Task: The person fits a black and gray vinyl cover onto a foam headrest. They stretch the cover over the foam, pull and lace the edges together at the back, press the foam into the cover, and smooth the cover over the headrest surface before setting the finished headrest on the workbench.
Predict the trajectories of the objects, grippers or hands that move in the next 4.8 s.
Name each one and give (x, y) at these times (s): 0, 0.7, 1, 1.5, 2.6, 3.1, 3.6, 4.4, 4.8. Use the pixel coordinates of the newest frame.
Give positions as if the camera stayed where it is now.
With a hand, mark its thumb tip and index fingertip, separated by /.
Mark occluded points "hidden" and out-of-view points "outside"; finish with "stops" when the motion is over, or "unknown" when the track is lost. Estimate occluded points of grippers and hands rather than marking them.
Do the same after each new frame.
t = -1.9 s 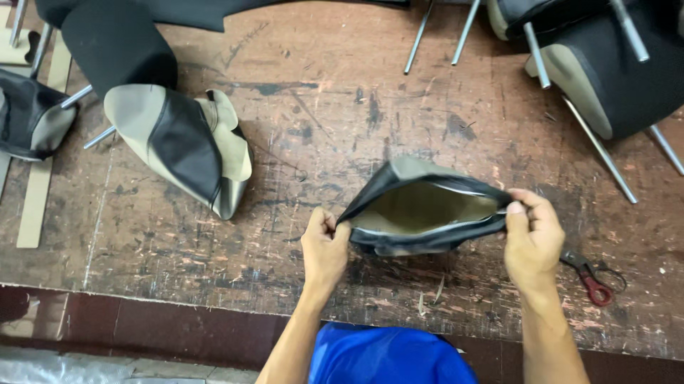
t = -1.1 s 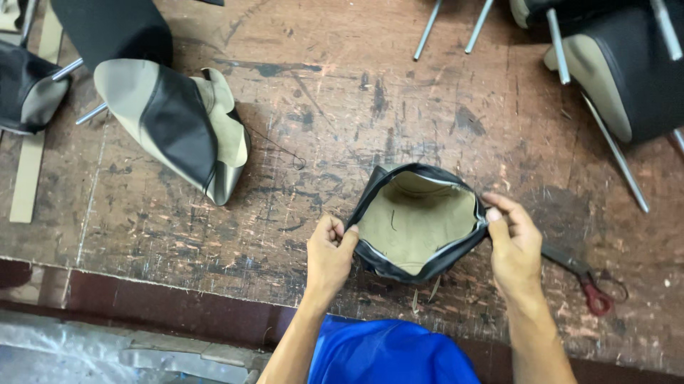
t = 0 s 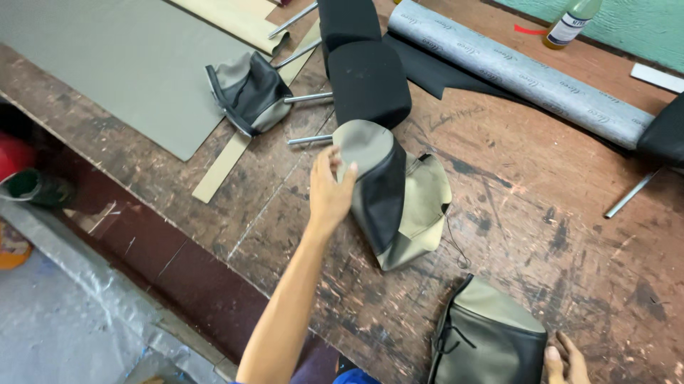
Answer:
black and gray vinyl cover with black trim: (489, 336) (565, 347) (545, 338) (560, 347) (488, 312) (448, 298) (520, 297) (489, 276) (512, 311)
black and gray vinyl cover with beige flaps: (390, 194) (370, 227) (367, 230) stops
left hand: (360, 161)/(338, 136) (330, 189)/(326, 182) (323, 221)/(315, 206) (511, 317)/(513, 292) (468, 270)/(484, 270) (450, 305)/(478, 309) (483, 306)/(525, 311) (500, 313)/(489, 283) (533, 332)/(525, 296)
right hand: (541, 318)/(560, 297) (619, 370)/(605, 355) outside outside outside outside outside outside outside

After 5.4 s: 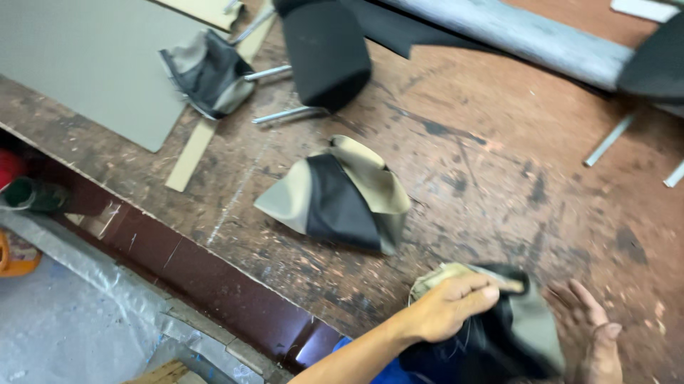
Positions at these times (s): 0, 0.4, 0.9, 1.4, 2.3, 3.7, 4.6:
black and gray vinyl cover with black trim: (492, 325) (426, 287) (435, 265) (534, 303) outside outside (470, 215)
black foam headrest with metal posts: (326, 53) (326, 53) (326, 53) (326, 58) (577, 332) (564, 348) (647, 334)
left hand: (493, 293)/(506, 291) (397, 233)/(421, 240) (438, 197)/(445, 215) (298, 57)/(299, 72) (529, 321)/(534, 293) (640, 376)/(636, 377) (451, 214)/(462, 205)
right hand: (616, 317)/(569, 273) (482, 253)/(449, 235) (484, 248)/(470, 231) (558, 328)/(572, 302) outside outside outside

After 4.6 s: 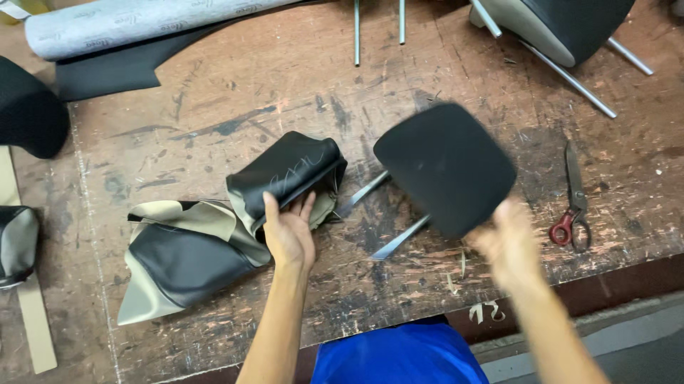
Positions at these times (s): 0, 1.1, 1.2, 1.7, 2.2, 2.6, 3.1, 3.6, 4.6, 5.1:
black and gray vinyl cover with black trim: (286, 179) (306, 185) (313, 183) (314, 159) (294, 155) (284, 154) (296, 158) (282, 147) (224, 146) (295, 155)
black foam headrest with metal posts: (445, 169) (415, 127) (414, 138) (368, 221) (345, 209) (344, 210) (340, 211) (341, 190) (366, 181) (388, 195)
left hand: (265, 193)/(278, 175) (299, 218)/(294, 189) (293, 196)/(283, 175) (303, 168)/(296, 155) (312, 179)/(304, 167) (301, 194)/(289, 171) (290, 233)/(281, 222) (282, 205)/(276, 196) (246, 151)/(239, 135) (289, 147)/(285, 137)
right hand: (500, 206)/(490, 203) (419, 187)/(410, 178) (420, 204)/(410, 186) (415, 298)/(394, 269) (396, 268)/(378, 255) (380, 256)/(384, 232) (349, 283)/(373, 228) (350, 252)/(372, 236) (392, 250)/(417, 259) (437, 267)/(434, 233)

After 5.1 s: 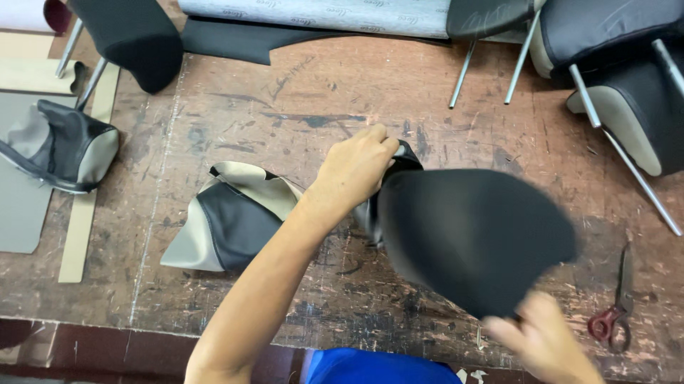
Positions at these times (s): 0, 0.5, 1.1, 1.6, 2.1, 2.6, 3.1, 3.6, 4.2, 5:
black and gray vinyl cover with black trim: (390, 171) (377, 158) (387, 141) (385, 140) (377, 153) (358, 154) (350, 163) (353, 153) (366, 169) (364, 211)
black foam headrest with metal posts: (476, 237) (413, 230) (416, 226) (397, 233) (373, 230) (369, 231) (370, 228) (413, 220) (466, 214) (487, 245)
left hand: (386, 162)/(388, 152) (396, 180)/(388, 171) (394, 188)/(394, 177) (384, 185)/(382, 174) (340, 201)/(335, 190) (336, 207)/(322, 200) (350, 246)/(319, 213) (375, 213)/(354, 191) (354, 142)/(359, 128) (372, 228)/(394, 190)
right hand: (487, 321)/(486, 287) (395, 285)/(428, 294) (453, 245)/(451, 241) (396, 196)/(404, 168) (393, 200)/(403, 178) (387, 194)/(396, 176) (385, 182)/(394, 169) (403, 329)/(447, 285) (478, 280)/(537, 222) (527, 260)/(526, 260)

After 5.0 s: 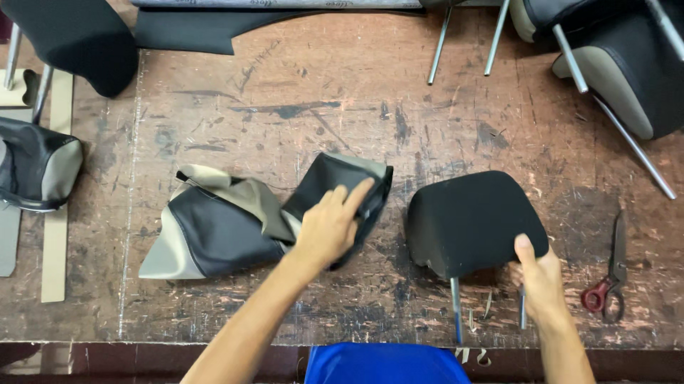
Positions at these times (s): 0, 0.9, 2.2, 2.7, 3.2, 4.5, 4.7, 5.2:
black and gray vinyl cover with black trim: (342, 203) (380, 204) (374, 179) (384, 171) (373, 176) (351, 202) (348, 192) (353, 179)
black foam headrest with metal posts: (476, 224) (456, 227) (409, 251) (415, 239) (431, 230) (459, 233) (433, 259) (396, 252)
left hand: (352, 219)/(371, 178) (385, 208)/(393, 170) (367, 211)/(352, 192) (349, 238)/(341, 210) (356, 228)/(358, 215) (327, 221)/(335, 187) (329, 220)/(344, 182) (324, 229)/(347, 179)
right hand: (517, 237)/(517, 235) (525, 224)/(501, 231) (439, 231)/(443, 211) (464, 211)/(463, 228) (491, 197)/(482, 205) (493, 199)/(466, 192) (469, 202)/(444, 197) (441, 201)/(434, 202)

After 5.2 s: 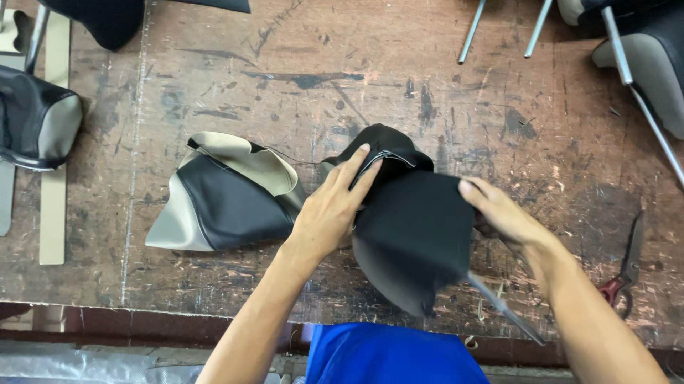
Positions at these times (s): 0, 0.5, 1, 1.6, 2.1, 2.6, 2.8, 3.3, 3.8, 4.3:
black and gray vinyl cover with black trim: (379, 158) (370, 166) (376, 169) (372, 174) (373, 171) (372, 177) (372, 178) (373, 178) (367, 162) (386, 177)
black foam headrest with metal posts: (414, 237) (482, 206) (488, 204) (488, 204) (488, 204) (488, 204) (488, 204) (495, 210) (509, 260) (477, 203)
left hand: (343, 208)/(374, 158) (330, 203)/(346, 167) (340, 210)/(356, 176) (338, 210)/(352, 172) (337, 214)/(350, 174) (335, 212)/(350, 175) (329, 206)/(343, 170) (363, 178)/(388, 147) (394, 165)/(415, 146) (397, 156)/(457, 117)
right hand: (463, 188)/(453, 189) (537, 189)/(547, 171) (358, 187)/(354, 182) (374, 192)/(377, 192) (349, 189)/(341, 182) (623, 244)/(600, 265) (597, 276)/(615, 253) (462, 265)/(497, 233) (560, 298)/(547, 284) (519, 210)/(504, 222)

